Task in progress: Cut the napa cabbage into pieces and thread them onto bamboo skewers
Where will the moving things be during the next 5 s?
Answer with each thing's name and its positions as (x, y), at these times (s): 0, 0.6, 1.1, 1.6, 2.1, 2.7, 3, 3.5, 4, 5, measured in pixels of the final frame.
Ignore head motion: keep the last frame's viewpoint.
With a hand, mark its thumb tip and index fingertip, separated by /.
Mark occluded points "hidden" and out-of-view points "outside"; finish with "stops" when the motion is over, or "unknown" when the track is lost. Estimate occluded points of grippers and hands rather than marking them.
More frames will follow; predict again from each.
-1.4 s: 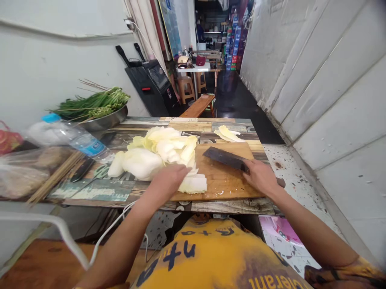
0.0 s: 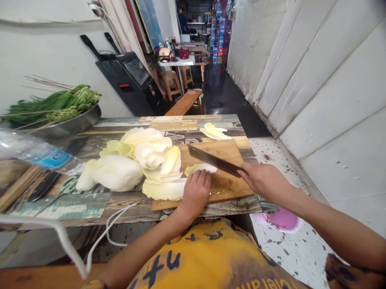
dark cleaver: (215, 161) (207, 163) (205, 161) (211, 136) (211, 147) (217, 146) (216, 150) (220, 154) (212, 157) (217, 140)
small napa cabbage leaf: (201, 169) (202, 169) (202, 169) (185, 178) (176, 182) hidden hidden hidden hidden hidden
left hand: (207, 180)/(209, 172) (208, 179)/(210, 175) (210, 179)/(211, 176) (185, 188)/(193, 183) (165, 170)/(167, 172) (210, 179)/(211, 178) (207, 176)/(213, 167) (178, 174)/(178, 178) (207, 172)/(208, 172) (202, 168)/(204, 170)
right hand: (239, 171)/(245, 174) (230, 167)/(238, 169) (226, 166)/(235, 168) (229, 143)/(236, 144) (230, 155)/(238, 158) (238, 158)/(245, 162) (242, 165)/(249, 171) (242, 165)/(250, 170) (231, 163)/(238, 166) (231, 145)/(237, 147)

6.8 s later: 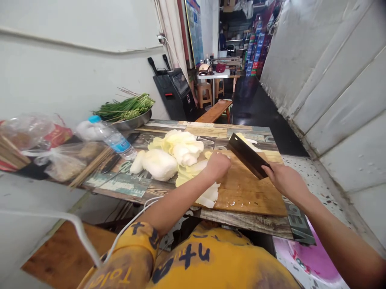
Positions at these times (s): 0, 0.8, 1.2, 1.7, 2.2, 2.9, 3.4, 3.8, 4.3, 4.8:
dark cleaver: (247, 155) (243, 163) (239, 161) (241, 144) (239, 155) (242, 161) (238, 161) (240, 144) (240, 153) (242, 152)
short napa cabbage leaf: (210, 155) (232, 165) (228, 163) (231, 164) (227, 189) stops
napa cabbage leaf: hidden hidden hidden hidden (202, 166) (235, 164) (231, 163) (229, 163) (231, 176) (231, 176)
left hand: (224, 165)/(224, 166) (239, 181)/(238, 181) (239, 179)/(238, 178) (235, 178)/(235, 179) (207, 165)/(205, 167) (232, 175)/(232, 177) (233, 176)/(233, 177) (231, 173)/(232, 174) (204, 176)/(210, 172) (197, 173)/(198, 176)
right hand: (263, 167)/(269, 172) (262, 175)/(269, 179) (254, 170)/(260, 172) (256, 154)/(261, 155) (256, 165)/(261, 168) (262, 173)/(268, 176) (255, 170)/(262, 173) (253, 154)/(258, 156) (257, 165)/(264, 168) (258, 165)/(264, 169)

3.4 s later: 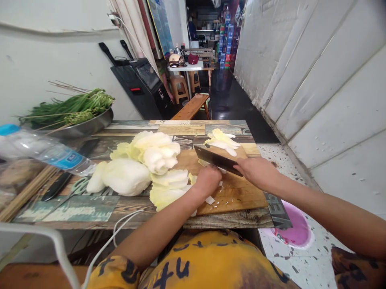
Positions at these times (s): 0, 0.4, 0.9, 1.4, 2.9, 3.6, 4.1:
dark cleaver: (217, 160) (218, 141) (219, 150) (220, 149) (214, 155) (220, 146) (223, 150)
napa cabbage leaf: (209, 165) (206, 166) (208, 183) (208, 183) (208, 183) (208, 183) (207, 189)
left hand: (214, 175)/(215, 175) (212, 172)/(212, 174) (182, 181)/(189, 175) (175, 178)/(177, 181) (212, 171)/(212, 172) (177, 177)/(179, 180) (204, 189)/(215, 181)
right hand: (234, 167)/(241, 168) (231, 150)/(236, 151) (236, 161)/(243, 162) (237, 161)/(243, 163) (228, 160)/(234, 161) (235, 153)/(241, 153) (239, 162)/(244, 163)

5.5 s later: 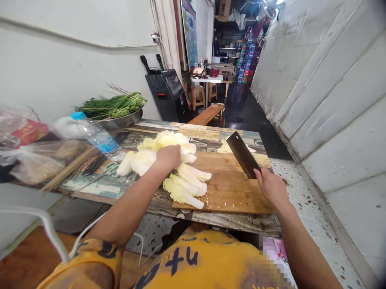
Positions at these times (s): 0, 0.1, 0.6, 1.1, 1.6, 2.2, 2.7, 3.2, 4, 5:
dark cleaver: (242, 154) (247, 153) (250, 153) (251, 153) (250, 153) (249, 153) (248, 154) (250, 153) (241, 181) (254, 153)
napa cabbage leaf: hidden hidden (173, 142) (159, 115) (174, 118) (211, 162) (212, 167) (219, 174) (230, 186) (228, 194)
long napa cabbage leaf: hidden hidden hidden (167, 111) (184, 116) (223, 156) (221, 157) (217, 154) stops
left hand: (179, 160)/(178, 151) (174, 154)/(176, 150) (161, 129)/(164, 126) (147, 104)/(148, 99) (168, 114)/(166, 110) (224, 154)/(228, 145) (210, 164)/(217, 157) unknown
right hand: (256, 171)/(260, 175) (258, 171)/(262, 176) (261, 171)/(263, 177) (262, 172)/(263, 178) (261, 172)/(263, 178) (260, 172)/(262, 178) (261, 173)/(263, 178) (261, 172)/(262, 178) (265, 193)/(274, 198) (274, 171)/(281, 175)

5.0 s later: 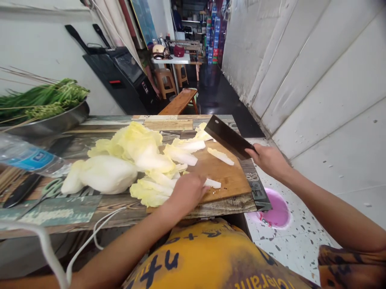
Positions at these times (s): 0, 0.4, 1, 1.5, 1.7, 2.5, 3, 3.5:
dark cleaver: (228, 137) (227, 147) (223, 155) (216, 163) (214, 163) (222, 136) (225, 136) (216, 161)
napa cabbage leaf: (208, 183) (191, 178) stops
long napa cabbage leaf: (188, 145) (188, 145) (188, 145) (188, 145) (188, 145) (186, 144) (212, 159) (209, 169)
napa cabbage leaf: (180, 155) (181, 156) (209, 167) (208, 170) (208, 170) (201, 179) (201, 179) hidden
left hand: (202, 182)/(200, 183) (187, 164)/(188, 167) (215, 181)/(216, 180) (216, 183)/(216, 180) (216, 182)/(216, 179) (193, 149)/(195, 149) (210, 171)/(209, 172) (211, 179)/(211, 179)
right hand: (247, 151)/(254, 154) (246, 158)/(253, 163) (245, 167)/(251, 172) (236, 170)/(243, 171) (232, 171)/(239, 172) (242, 148)/(248, 153) (245, 154)/(251, 159) (236, 169)/(240, 170)

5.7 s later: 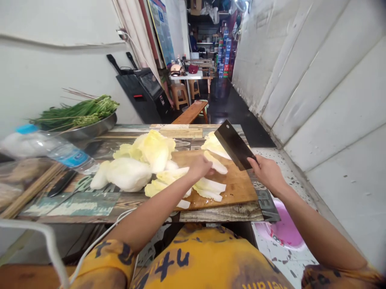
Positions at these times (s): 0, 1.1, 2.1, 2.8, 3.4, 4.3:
dark cleaver: (233, 144) (216, 164) (215, 152) (226, 149) (227, 148) (217, 165)
napa cabbage leaf: hidden (215, 174) (217, 183) (177, 174) stops
napa cabbage leaf: hidden hidden hidden (154, 145) (158, 144) (211, 173)
right hand: (249, 160)/(252, 167) (233, 170)/(239, 173) (231, 162)/(237, 162) (240, 162)/(245, 167) (240, 162)/(244, 167) (236, 171)/(243, 174)

